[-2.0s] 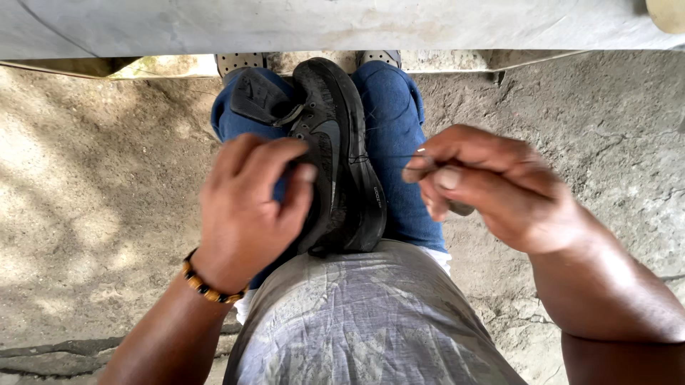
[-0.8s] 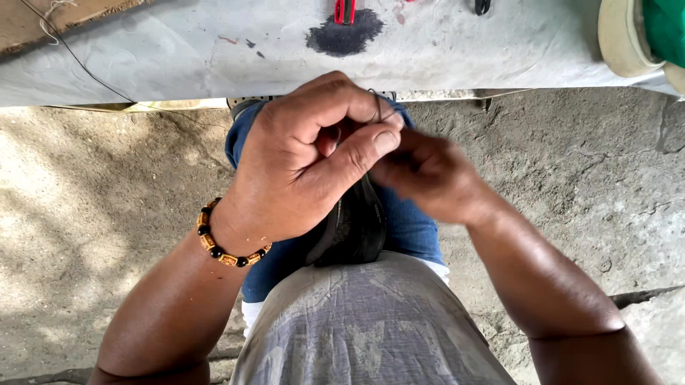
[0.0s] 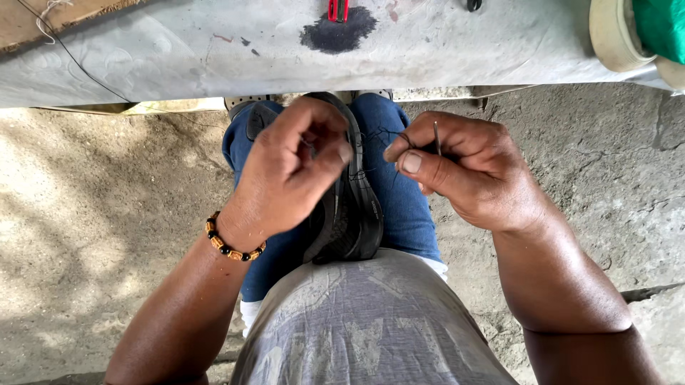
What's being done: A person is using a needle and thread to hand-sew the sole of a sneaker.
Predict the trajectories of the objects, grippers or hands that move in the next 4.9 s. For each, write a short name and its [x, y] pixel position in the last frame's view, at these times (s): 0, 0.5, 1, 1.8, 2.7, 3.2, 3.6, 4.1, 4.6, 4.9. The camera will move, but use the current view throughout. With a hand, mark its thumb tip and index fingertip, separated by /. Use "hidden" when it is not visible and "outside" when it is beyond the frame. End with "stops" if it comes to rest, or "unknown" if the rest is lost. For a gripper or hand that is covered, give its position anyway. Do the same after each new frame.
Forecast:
black sneaker: [345, 190] [345, 190] [345, 190] [345, 190] [325, 179] [331, 176] stops
wooden-handled awl: [441, 156] [451, 187] [459, 154] [418, 200] [367, 173] [396, 151] [405, 88] [388, 64] [396, 74] [423, 102]
short piece of black thread: [400, 139] [413, 151] [435, 143] [403, 165] hidden hidden [383, 78] [353, 64] [338, 73] [300, 92]
left hand: [346, 148]/[341, 137] [416, 185]/[404, 194] [277, 201]/[282, 199] [295, 199]/[290, 205] [289, 206]/[273, 227] [309, 165]/[298, 157] [299, 137]/[294, 140] [281, 140]/[281, 149] [344, 96]/[322, 74] [302, 79]/[305, 83]
right hand: [405, 158]/[393, 158] [428, 163]/[416, 145] [433, 158]/[437, 133] [411, 175]/[410, 197] [340, 196]/[366, 183] [391, 155]/[388, 139] [396, 97]/[389, 78] [391, 76]/[368, 50] [395, 95]/[374, 65] [421, 109]/[397, 90]

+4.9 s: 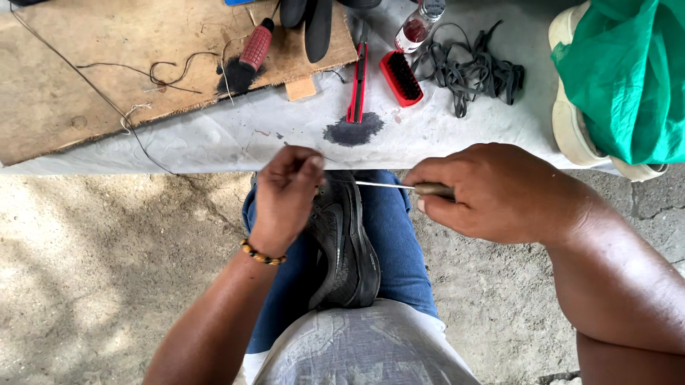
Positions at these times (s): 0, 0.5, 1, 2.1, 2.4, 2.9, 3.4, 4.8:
black sneaker: [342, 240] [342, 240] [342, 240] [342, 240] [342, 240] [342, 240] [342, 240] [347, 256]
wooden-handled awl: [424, 189] [364, 65] [376, 101] stops
red-handled awl: [256, 47] [256, 47] [256, 47] [256, 47] [256, 47] [259, 43] [336, 180] [400, 257]
short piece of black thread: [319, 171] [312, 148] [328, 140] [342, 138] [400, 169] hidden hidden hidden
left hand: [323, 162]/[325, 166] [313, 156]/[314, 158] [318, 139]/[321, 135] [248, 158]/[251, 157] [271, 158]/[277, 151] [264, 71]/[248, 33] [329, 202]/[313, 171] [355, 285]/[356, 269]
right hand: [423, 197]/[402, 179] [363, 100]/[363, 66] [369, 187]/[352, 178] [445, 125]/[426, 116] [428, 148]/[415, 119] [374, 199]/[365, 178] [348, 190]/[338, 162] [393, 257]/[379, 241]

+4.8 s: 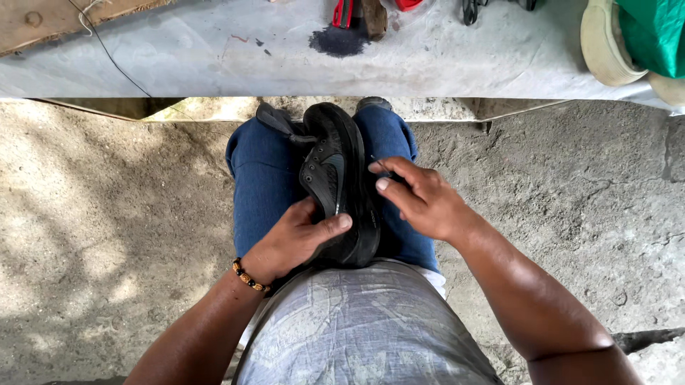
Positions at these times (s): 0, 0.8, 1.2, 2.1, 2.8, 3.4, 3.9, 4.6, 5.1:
black sneaker: [338, 186] [334, 179] [333, 178] [332, 178] [336, 178] [336, 175] [333, 173] [331, 170] [337, 176]
red-handled awl: [394, 180] [384, 201] [386, 202] [384, 202] [383, 192] [363, 187] [365, 182] stops
left hand: [347, 216]/[350, 203] [339, 213]/[339, 202] [340, 212]/[339, 202] [338, 213]/[338, 200] [339, 197]/[342, 191] [342, 201]/[341, 198] [344, 203]/[341, 196] [302, 191]/[301, 190] [314, 196]/[327, 195]
right hand: [386, 183]/[372, 168] [373, 203]/[358, 186] [378, 209]/[361, 188] [374, 205]/[359, 188] [379, 193]/[357, 182] [366, 187]/[353, 190] [356, 190]/[353, 191] [364, 183]/[360, 186] [362, 183]/[358, 182]

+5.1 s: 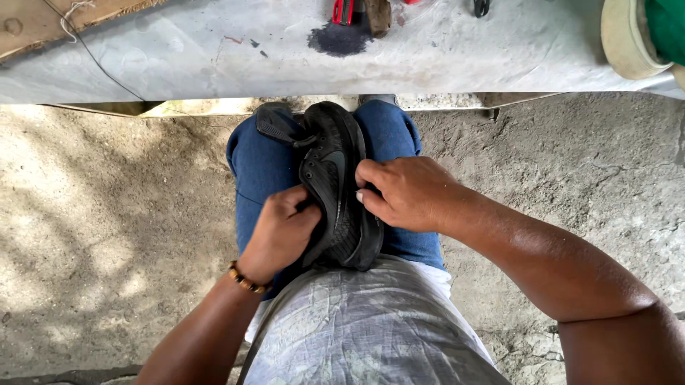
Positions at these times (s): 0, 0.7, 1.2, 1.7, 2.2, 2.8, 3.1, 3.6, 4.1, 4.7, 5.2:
black sneaker: [338, 187] [342, 185] [343, 180] [358, 229] stops
red-handled awl: [370, 189] [392, 183] [415, 190] [389, 194] [380, 182] [408, 190] [447, 204] [414, 164] [426, 150] [458, 157] [501, 143]
black stitching thread: hidden hidden [381, 173] [360, 184] [357, 187] [373, 186] [390, 175] [385, 151] [391, 133] [404, 154] [421, 142]
left hand: [316, 202]/[329, 201] [316, 211]/[327, 207] [312, 206]/[322, 190] [237, 188]/[239, 175] [299, 205]/[297, 188] [327, 192]/[329, 174] [381, 168]/[382, 170] [377, 158]/[379, 147] [398, 150]/[404, 144] [388, 170]/[383, 174] [344, 154]/[347, 146]
right hand: [365, 190]/[361, 188] [361, 192]/[390, 186] [398, 170]/[392, 185] [377, 191]/[367, 191] [375, 184]/[369, 177] [400, 195]/[388, 202] [427, 223]/[399, 199] [384, 172]/[381, 175] [398, 157]/[395, 143] [429, 158]/[412, 150] [487, 123]/[472, 118]

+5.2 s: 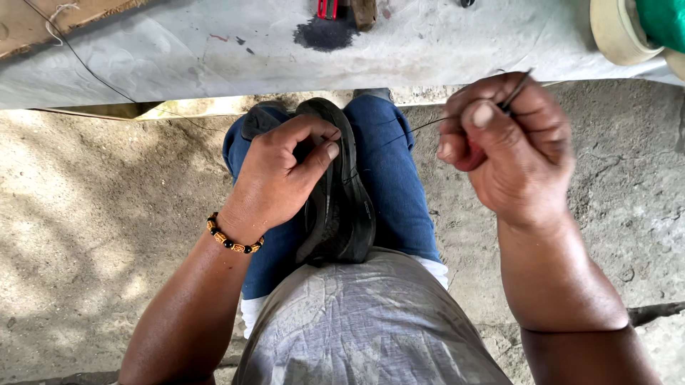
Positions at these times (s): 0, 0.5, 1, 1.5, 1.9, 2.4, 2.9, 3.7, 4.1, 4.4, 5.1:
red-handled awl: [488, 130] [476, 134] [443, 151] [426, 157] [427, 154] [411, 161] [409, 165] [422, 166] [411, 185] [411, 186] [407, 190]
black stitching thread: [409, 133] [405, 134] [367, 140] [373, 150] [376, 157] [374, 175] [369, 168] [353, 156] [356, 155] [358, 153] [362, 153]
left hand: [334, 147]/[337, 139] [365, 166]/[367, 146] [357, 147]/[361, 143] [365, 158]/[368, 154] [357, 147]/[365, 137] [363, 162]/[369, 168] [352, 165]/[356, 165] [341, 156]/[342, 163] [342, 154]/[342, 159] [348, 155]/[350, 159] [353, 156]/[353, 156]
right hand: [473, 111]/[458, 106] [454, 118]/[446, 112] [411, 149]/[423, 149] [379, 151]/[381, 141] [384, 156]/[386, 152] [377, 176]/[377, 158] [373, 168]/[377, 171] [410, 164]/[389, 140] [382, 187]/[364, 154] [387, 185]/[368, 154] [387, 181]/[369, 151]

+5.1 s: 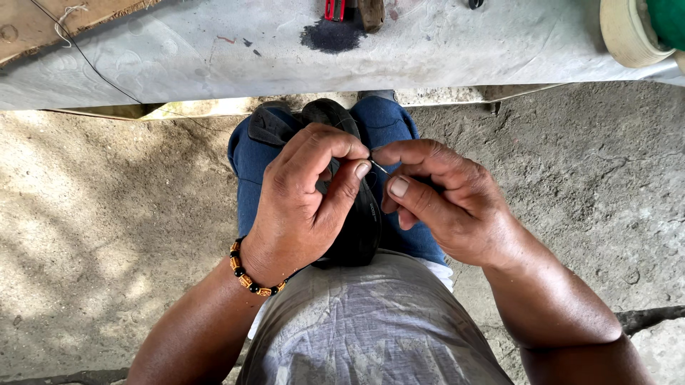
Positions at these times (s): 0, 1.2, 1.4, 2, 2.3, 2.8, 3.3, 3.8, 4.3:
red-handled awl: [415, 195] [416, 207] [413, 206] [410, 204] [411, 203] [402, 197] [402, 200] [398, 204] [409, 202]
black stitching thread: [370, 157] [377, 160] [373, 160] [374, 158] [373, 154] [371, 153] [368, 152] [365, 157] [358, 148]
left hand: [362, 161]/[362, 161] [371, 168]/[370, 163] [367, 166]/[364, 162] [353, 153]/[365, 162] [359, 159]/[360, 154] [350, 162]/[379, 148] [349, 154]/[365, 133] [352, 160]/[373, 140] [318, 157]/[336, 133]
right hand: [396, 186]/[377, 156] [401, 180]/[384, 163] [399, 181]/[383, 162] [397, 177]/[379, 160] [397, 173]/[380, 156] [391, 177]/[376, 158] [395, 176]/[379, 157] [391, 182]/[376, 164] [400, 172]/[386, 151]

